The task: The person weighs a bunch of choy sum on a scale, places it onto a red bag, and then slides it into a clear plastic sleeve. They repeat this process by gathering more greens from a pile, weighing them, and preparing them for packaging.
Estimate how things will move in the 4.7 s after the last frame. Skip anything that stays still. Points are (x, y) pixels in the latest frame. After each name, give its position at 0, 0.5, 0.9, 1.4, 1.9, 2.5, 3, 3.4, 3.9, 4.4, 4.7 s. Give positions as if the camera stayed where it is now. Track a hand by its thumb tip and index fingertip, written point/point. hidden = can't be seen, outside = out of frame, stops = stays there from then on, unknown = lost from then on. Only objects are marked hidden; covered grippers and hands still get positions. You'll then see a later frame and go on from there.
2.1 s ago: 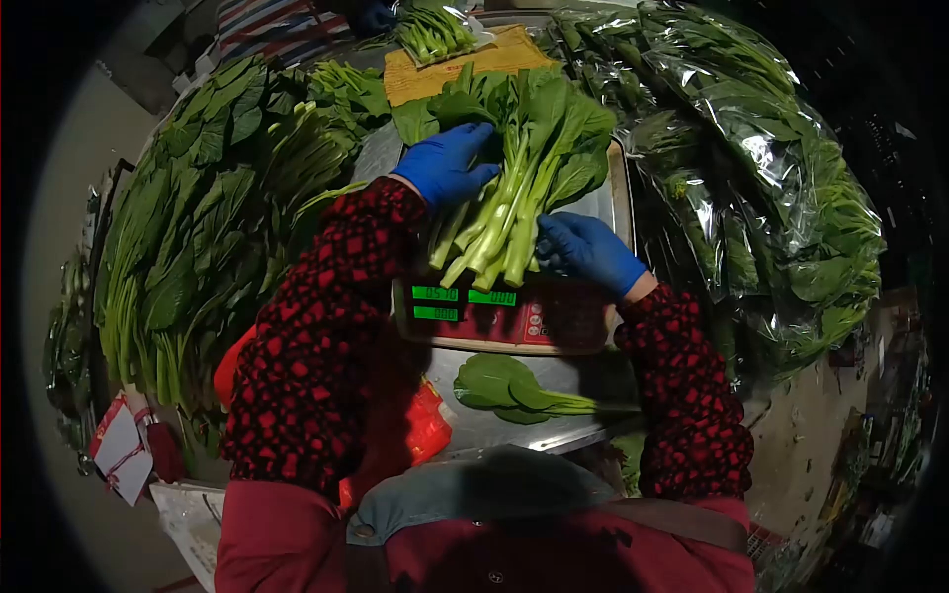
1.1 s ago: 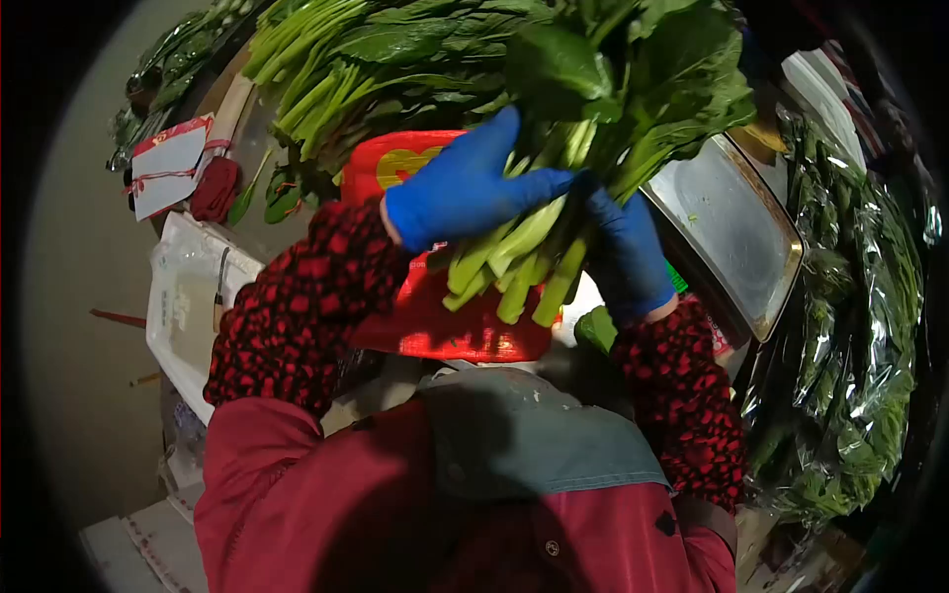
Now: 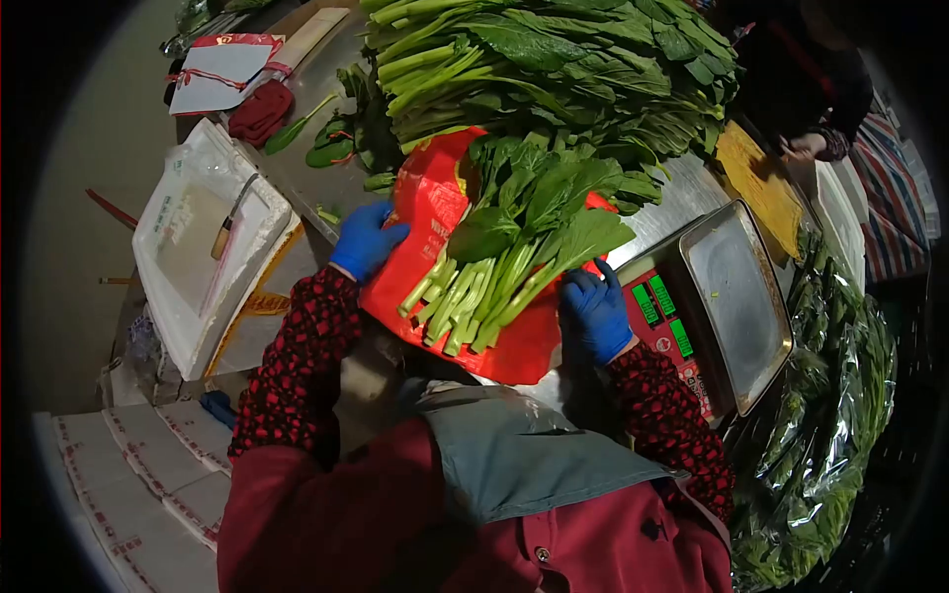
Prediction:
bunch of choy sum: (516, 240) (583, 340) hidden hidden hidden hidden hidden hidden hidden hidden hidden
red and beige woven bag: (474, 267) (501, 386) (442, 344) (434, 381) (356, 299) (311, 262) (290, 269) (228, 247) (212, 242) (228, 215) (227, 198)
wooden-handled knife: (231, 219) (231, 219) (231, 219) (231, 219) (230, 212) (208, 303) stops
clear plastic sleeve: hidden hidden hidden hidden (190, 242) (190, 242) (186, 241) (173, 244) (163, 256) (171, 237) (203, 172)
left hand: (404, 227)/(398, 219) (483, 368)/(488, 358) (416, 287)/(422, 266) (437, 374)/(445, 336) (216, 227)/(214, 217) (189, 324)/(186, 318) (197, 265)/(197, 265) (162, 249)/(165, 248) (163, 248)/(163, 246) (208, 242)/(207, 237) (172, 223)/(153, 220)
right hand: (563, 306)/(564, 291) (504, 378)/(493, 360) (480, 327)/(500, 327) (480, 362)/(487, 295) (381, 328)/(391, 301) (324, 282)/(336, 258) (306, 288)/(320, 262) (236, 254)/(247, 231) (213, 251)/(219, 218) (232, 220)/(238, 167) (216, 182)/(230, 173)

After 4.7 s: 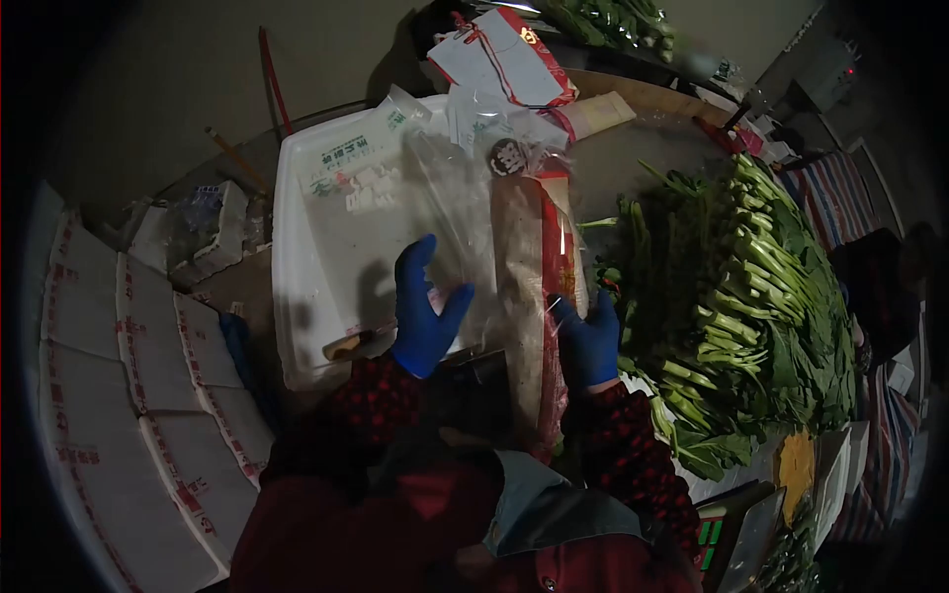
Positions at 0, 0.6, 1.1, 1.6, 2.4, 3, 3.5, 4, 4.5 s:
bunch of choy sum: hidden hidden outside (770, 547) (759, 517) (750, 497) (690, 555) (637, 550) (620, 559)
red and beige woven bag: (537, 304) (676, 417) (727, 540) (767, 526) (808, 558) (829, 465) (715, 478) stops
clear plastic sleeve: (519, 237) (751, 361) (767, 537) (760, 555) (733, 550) (752, 511) (679, 564) (625, 559) (601, 571)
left hand: (469, 283)/(437, 244) (633, 488)/(654, 452) (779, 525)/(738, 546) (829, 532)/(791, 564) (761, 532)/(797, 488) (833, 465)/(828, 473) (679, 591)/(672, 587) (568, 582)/(583, 579) (527, 577)/(519, 580)
right hand: (559, 296)/(570, 294) (635, 505)/(652, 496) (773, 580)/(774, 571) (795, 573)/(800, 564) unknown

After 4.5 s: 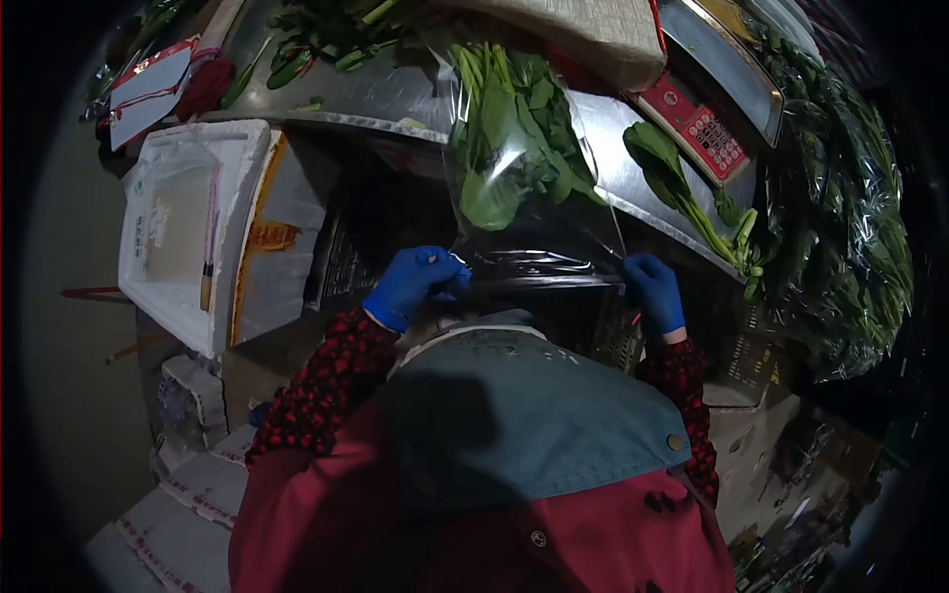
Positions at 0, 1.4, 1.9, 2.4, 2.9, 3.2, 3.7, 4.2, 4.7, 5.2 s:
bunch of choy sum: (512, 136) (496, 141) (497, 143) (503, 125) (557, 153) (663, 6) hidden hidden hidden hidden
red and beige woven bag: (571, 30) (571, 30) (571, 30) (571, 30) (571, 30) (571, 30) (559, 19) (576, 21) (258, 99) (249, 67)
clear plastic sleeve: (522, 170) (494, 175) (495, 133) (499, 120) (563, 154) (706, 4) (903, 180) hidden hidden hidden
left hand: (454, 259)/(461, 273) (390, 257)/(389, 225) (428, 193)/(437, 221) (450, 188)/(445, 197) (467, 202)/(462, 208) (467, 199)/(469, 209) (473, 74)/(465, 73) outside (158, 127)/(158, 144) (181, 36)/(177, 35)
right hand: (623, 270)/(621, 273) (628, 284)/(629, 242) (585, 189)/(578, 207) (556, 171)/(587, 148) (546, 107)/(556, 121) (786, 32)/outside (925, 230)/(921, 224) (902, 250)/(906, 259) outside outside

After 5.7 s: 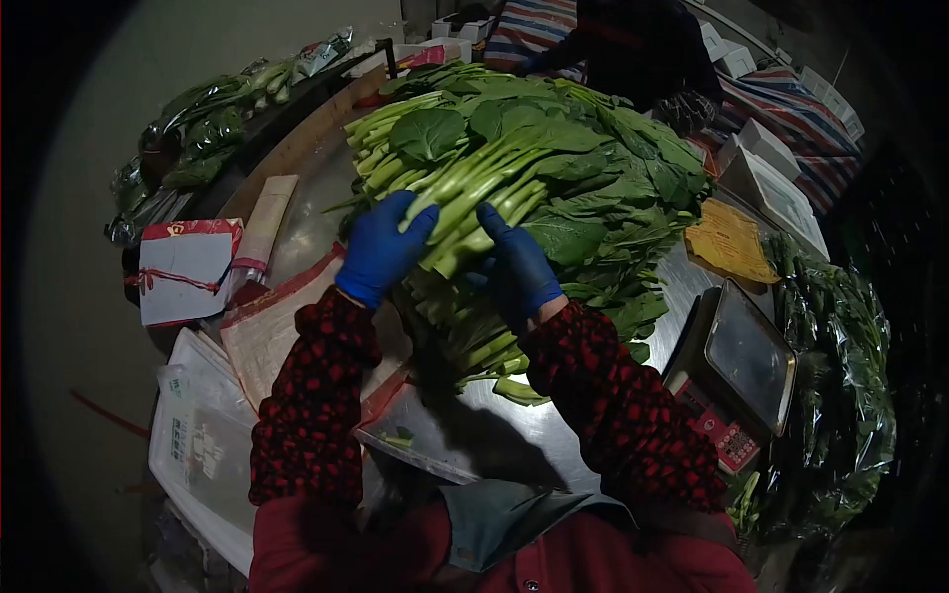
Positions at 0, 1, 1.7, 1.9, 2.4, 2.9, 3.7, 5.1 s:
bunch of choy sum: (497, 185) (595, 332) (616, 344) (599, 373) (606, 369) (741, 329) (755, 346) (755, 345)
left hand: (437, 212)/(411, 197) (614, 372)/(616, 364) (606, 412)/(605, 390) (590, 425)/(590, 407) (601, 423)/(597, 408) (757, 372)/(753, 359) (755, 340)/(736, 324) (531, 391)/(534, 365)
right hand: (486, 209)/(483, 218) (618, 416)/(634, 366) (635, 432)/(629, 387) (617, 426)/(612, 400) (613, 430)/(618, 401) (755, 378)/(749, 358) (784, 391)/(785, 387) (794, 399)/(802, 384)

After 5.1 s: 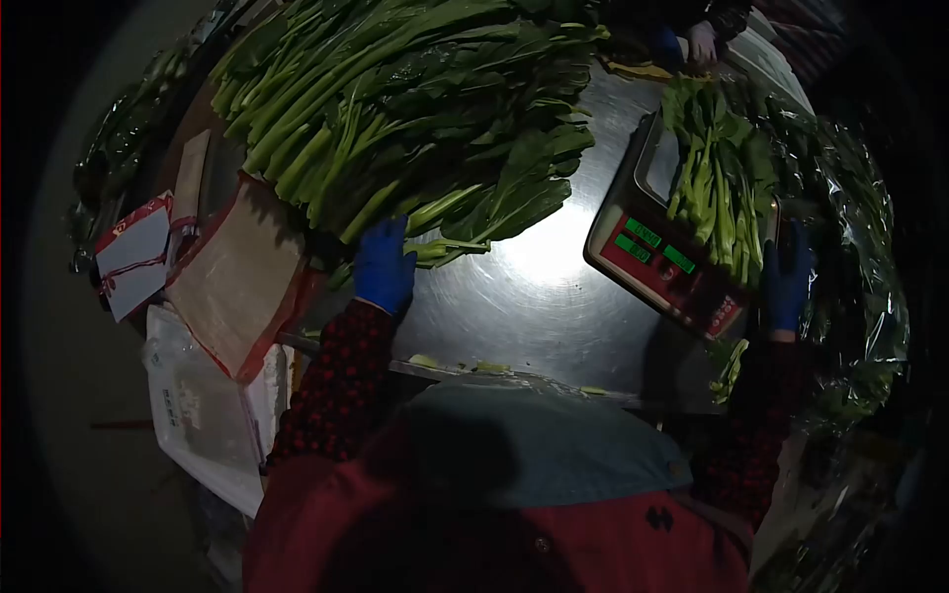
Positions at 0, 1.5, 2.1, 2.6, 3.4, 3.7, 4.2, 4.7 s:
bunch of choy sum: (716, 175) (716, 175) (716, 175) (716, 175) (720, 175) (755, 165) (776, 153) (725, 175)
thick choy sum stalk: hidden (562, 190) (546, 222) (633, 172) hidden hidden hidden hidden
left hand: (413, 249)/(407, 219) (543, 236)/(546, 262) (531, 222)/(551, 241) (635, 188)/(643, 188) (733, 177)/(721, 189) (769, 134)/(766, 155) (790, 109)/(789, 132) (718, 190)/(696, 172)
right hand: (772, 241)/(782, 223) (567, 201)/(542, 206) (586, 292)/(592, 267) (660, 331)/(663, 316) (747, 193)/(725, 193) (796, 167)/(772, 161) (814, 152)/(795, 144) (736, 218)/(738, 213)

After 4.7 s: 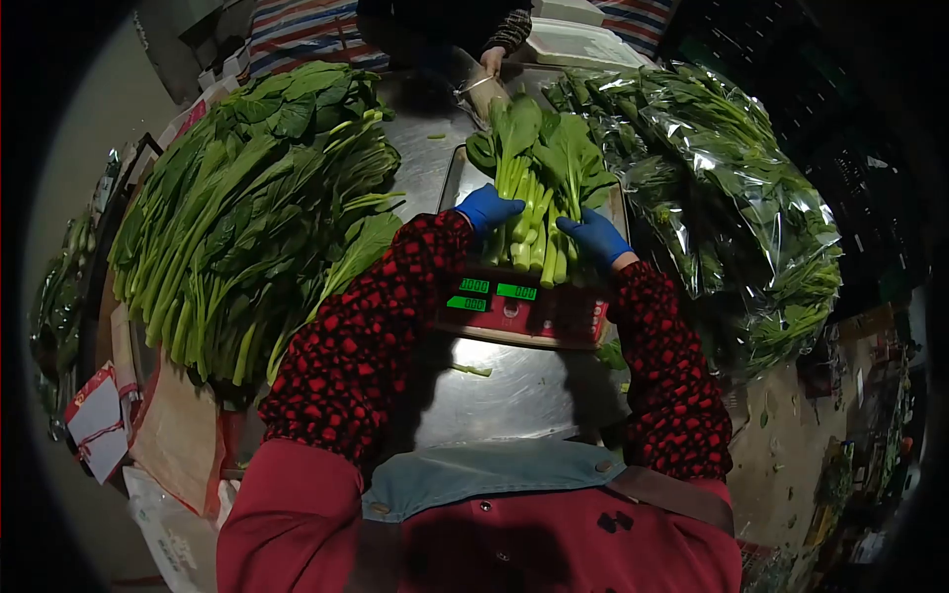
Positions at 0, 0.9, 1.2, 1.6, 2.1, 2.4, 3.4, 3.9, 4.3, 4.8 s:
red and beige woven bag: (181, 437) (180, 432) (166, 416) (330, 384) (339, 364) (332, 362) (332, 362) (332, 362) (332, 362) (340, 408)
bunch of choy sum: (537, 185) (532, 190) (532, 190) (532, 190) (532, 190) (532, 190) (536, 188) (508, 186) (347, 286) (333, 371)
thin choy sum stalk: hidden hidden (556, 216) (572, 210) (630, 183) (648, 305) (633, 340) stops
left hand: (525, 206)/(505, 199) (221, 437)/(216, 438) (197, 435)/(205, 439) (396, 390)/(390, 390) (426, 404)/(416, 395) (432, 330)/(433, 305) (493, 193)/(481, 205) (500, 194)/(502, 188) (317, 363)/(307, 308) (282, 403)/(260, 380)
right hand: (556, 222)/(565, 214) (529, 301)/(525, 270) (586, 320)/(586, 295) (595, 265)/(604, 239) (622, 247)/(631, 227) (647, 348)/(658, 330) (596, 224)/(594, 203) (512, 200)/(503, 194) (337, 370)/(331, 334) (390, 457)/(378, 439)

